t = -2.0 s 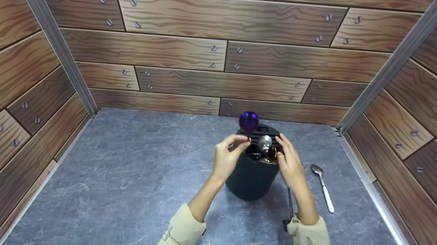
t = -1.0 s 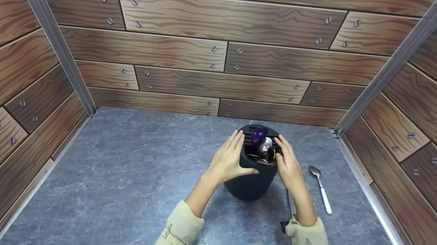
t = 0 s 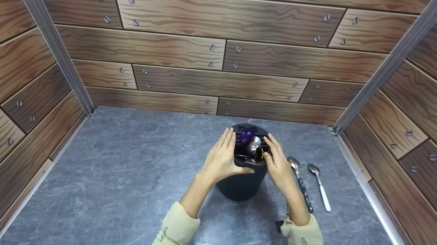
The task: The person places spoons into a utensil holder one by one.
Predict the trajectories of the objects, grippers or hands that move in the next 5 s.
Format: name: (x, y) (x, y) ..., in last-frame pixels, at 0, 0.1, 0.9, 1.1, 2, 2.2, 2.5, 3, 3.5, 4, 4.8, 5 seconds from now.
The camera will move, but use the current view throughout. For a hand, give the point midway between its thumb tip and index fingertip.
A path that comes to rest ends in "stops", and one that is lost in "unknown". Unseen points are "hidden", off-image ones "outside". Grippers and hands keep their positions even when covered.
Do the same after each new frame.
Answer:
long black spoon: (287, 193) (287, 193) (287, 193) (287, 193) (286, 191) (286, 190) (290, 187) (291, 180) (295, 170) (303, 164) (317, 149) (306, 147)
right hand: (269, 147) (270, 147) (296, 168) (295, 174) (292, 186) (292, 186) (295, 183) (297, 176) (302, 167) (310, 162) (319, 148) (309, 146)

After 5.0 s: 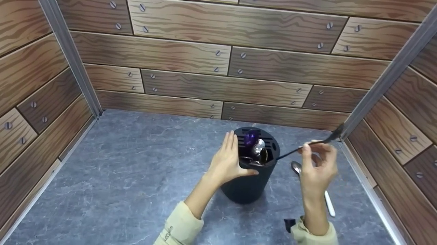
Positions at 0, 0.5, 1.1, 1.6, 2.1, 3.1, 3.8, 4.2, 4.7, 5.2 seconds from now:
long black spoon: (309, 145) (282, 148) hidden hidden hidden hidden hidden hidden hidden hidden
silver spoon with dark patterned handle: (299, 174) (299, 174) (299, 174) (299, 174) (299, 174) (302, 183) (309, 180) (309, 169) (311, 164) (312, 156)
right hand: (312, 148) (288, 150) (286, 161) (302, 165) (306, 171) (307, 187) (311, 181) (312, 168) (314, 162) (316, 155)

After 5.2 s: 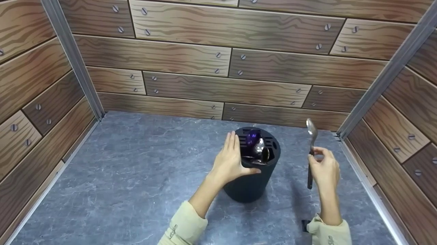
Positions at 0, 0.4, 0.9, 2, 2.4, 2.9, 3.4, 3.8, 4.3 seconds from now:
silver spoon with dark patterned handle: (311, 154) (311, 148) (314, 143) (311, 137) (299, 139) (281, 144) (274, 151) stops
right hand: (316, 154) (315, 151) (316, 147) (309, 142) (296, 145) (284, 149) (292, 151) (308, 155) (320, 162)

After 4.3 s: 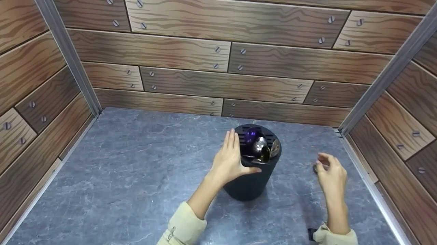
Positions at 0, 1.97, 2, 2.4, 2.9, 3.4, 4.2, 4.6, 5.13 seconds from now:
silver spoon with white handle: (316, 169) (326, 186) (327, 186) (326, 182) (324, 176) (323, 165) (317, 149) (311, 140) (304, 132)

